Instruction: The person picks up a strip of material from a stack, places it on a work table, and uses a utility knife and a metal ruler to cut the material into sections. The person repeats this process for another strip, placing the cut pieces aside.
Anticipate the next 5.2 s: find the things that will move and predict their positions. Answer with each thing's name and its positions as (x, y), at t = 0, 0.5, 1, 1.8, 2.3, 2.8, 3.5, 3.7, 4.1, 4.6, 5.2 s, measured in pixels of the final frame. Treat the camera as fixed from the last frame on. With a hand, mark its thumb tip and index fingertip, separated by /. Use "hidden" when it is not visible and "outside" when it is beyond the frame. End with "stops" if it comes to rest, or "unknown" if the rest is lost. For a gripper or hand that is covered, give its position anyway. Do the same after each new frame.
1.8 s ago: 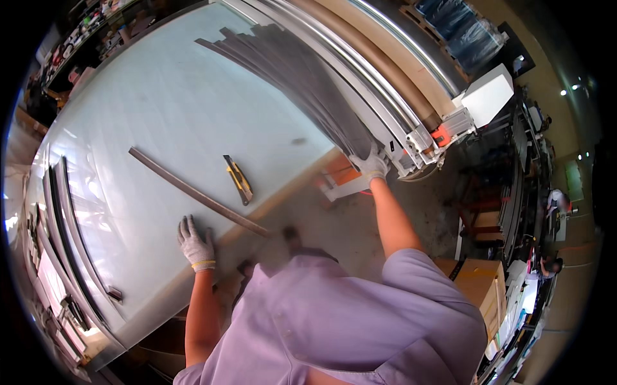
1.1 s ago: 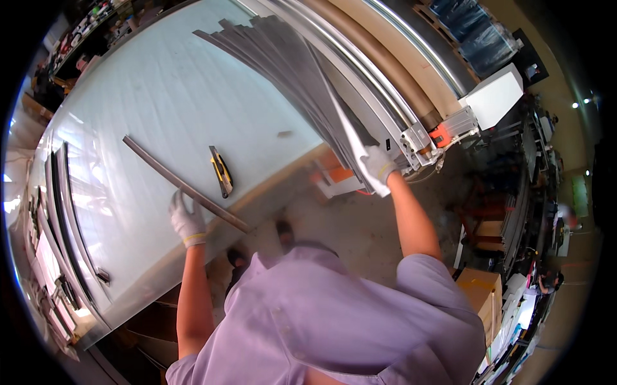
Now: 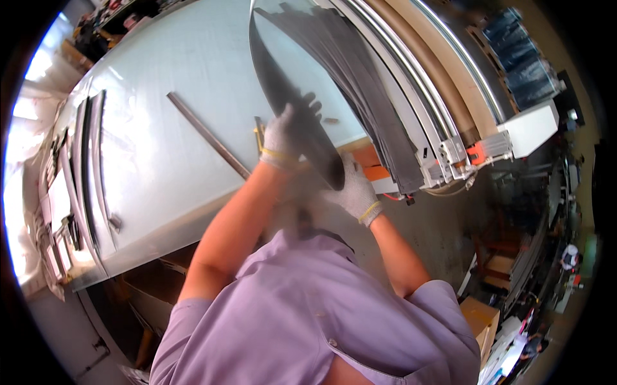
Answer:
long gray strip: (276, 87) (167, 43) outside outside outside outside outside outside outside outside outside
right hand: (323, 194)/(344, 152) (273, 165)/(288, 127) (284, 157)/(319, 109) (288, 145)/(326, 97) (289, 150)/(327, 108) (297, 148)/(327, 113) (293, 153)/(319, 120) (297, 154)/(326, 118) (288, 148)/(319, 111) (294, 159)/(318, 129) (294, 162)/(318, 131)

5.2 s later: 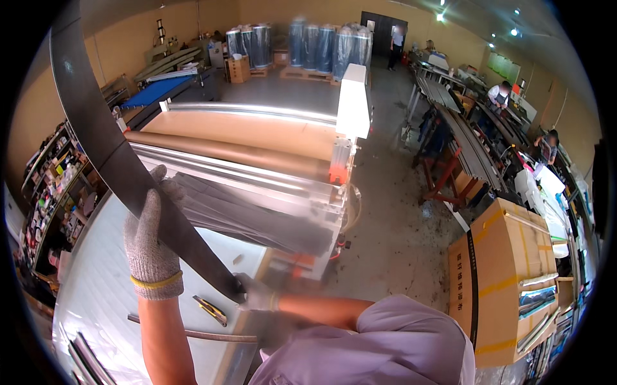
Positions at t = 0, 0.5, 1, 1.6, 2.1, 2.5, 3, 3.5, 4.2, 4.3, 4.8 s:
long gray strip: (121, 166) (124, 159) (126, 156) (122, 158) (124, 158) (124, 159) (121, 158) (133, 160) (104, 187) (119, 185) (168, 316)
left hand: (150, 190)/(159, 171) (160, 188)/(170, 172) (165, 186)/(173, 171) (163, 187)/(173, 179) (164, 187)/(174, 181) (167, 187)/(176, 181) (158, 186)/(169, 176) (166, 198)/(172, 188) (142, 213)/(149, 199) (150, 211)/(158, 198) (103, 339)/(101, 330)
right hand: (237, 306)/(232, 276) (237, 305)/(233, 274) (237, 306)/(234, 275) (237, 306)/(234, 275) (237, 307)/(234, 275) (237, 307)/(234, 275) (236, 308)/(232, 275) (236, 306)/(233, 276) (230, 313)/(226, 282) (234, 312)/(229, 282) (251, 291)/(240, 265)

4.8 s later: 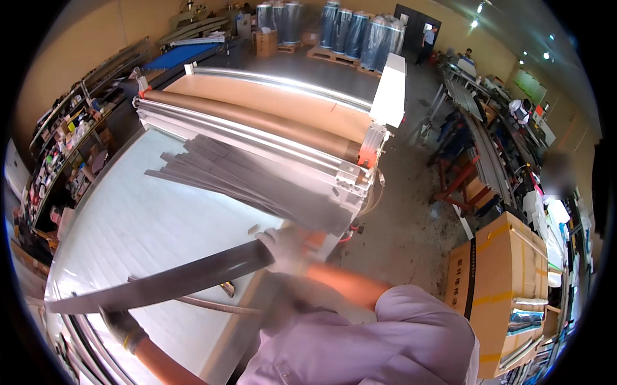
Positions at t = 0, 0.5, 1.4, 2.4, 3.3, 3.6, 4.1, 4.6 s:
long gray strip: (175, 282) (230, 290) (66, 285) (139, 359) (172, 290) (139, 270) (152, 275) (151, 275)
long metal ruler: (193, 301) (193, 301) (193, 301) (191, 273) (216, 252) (216, 252) (216, 249) (246, 253)
left hand: (101, 303)/(100, 293) (217, 316)/(216, 305) (74, 293)/(83, 292) (98, 357)/(96, 346) (152, 293)/(141, 295) (166, 287)/(160, 280) stops
right hand: (266, 263)/(259, 235) (260, 265)/(237, 259) (221, 275)/(221, 253) (228, 286)/(228, 276) (254, 325)/(257, 316) (205, 313)/(206, 303) (262, 283)/(264, 268) (311, 294)/(318, 290)

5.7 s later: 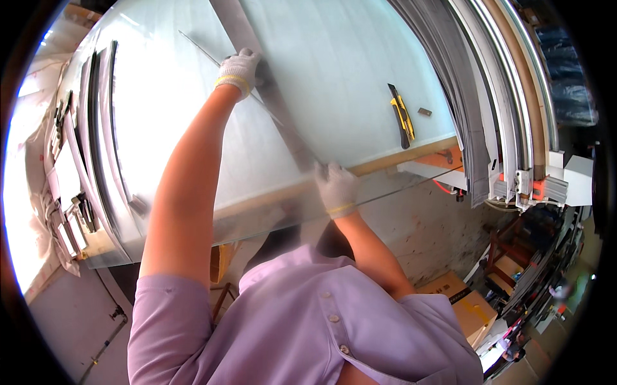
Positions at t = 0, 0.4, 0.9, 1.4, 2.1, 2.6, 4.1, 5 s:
long gray strip: (251, 56) (251, 55) (252, 57) (255, 62) stops
long metal ruler: (260, 104) (254, 114) (262, 108) (261, 113) stops
right hand: (316, 171)/(328, 172) (309, 180)/(321, 172) (311, 187)/(323, 178) stops

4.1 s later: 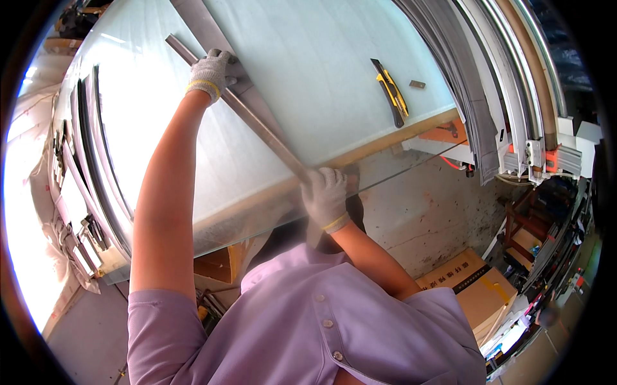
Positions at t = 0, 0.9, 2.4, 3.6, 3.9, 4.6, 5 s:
long metal ruler: (241, 111) (243, 112) (232, 100) stops
yellow and black utility knife: (389, 92) (389, 92) (377, 85) (302, 164) (325, 188) (241, 97) (296, 158)
left hand: (232, 79)/(231, 59) (231, 78)/(231, 58) (277, 146)/(242, 107) stops
right hand: (306, 184)/(312, 170) (304, 183)/(310, 169) (374, 102)/(385, 92) (321, 171)/(301, 146) (342, 192)/(324, 170) (257, 103)/(240, 87) (314, 167)/(296, 143)

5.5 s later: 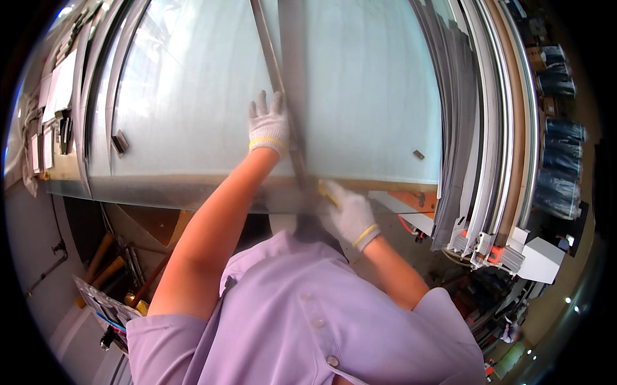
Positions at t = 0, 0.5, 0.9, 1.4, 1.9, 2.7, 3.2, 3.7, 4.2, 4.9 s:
yellow and black utility knife: (329, 194) (292, 89) (307, 160) (328, 181) (290, 86) (318, 192) (319, 185) (327, 162) (335, 140) (292, 86)
right hand: (330, 199)/(325, 177) (296, 101)/(292, 79) (312, 176)/(310, 149) (330, 188)/(327, 166) (295, 97)/(290, 77) (325, 209)/(318, 186) (318, 200)/(315, 188) (315, 199)/(313, 187) (340, 154)/(333, 138) (295, 96)/(293, 77)

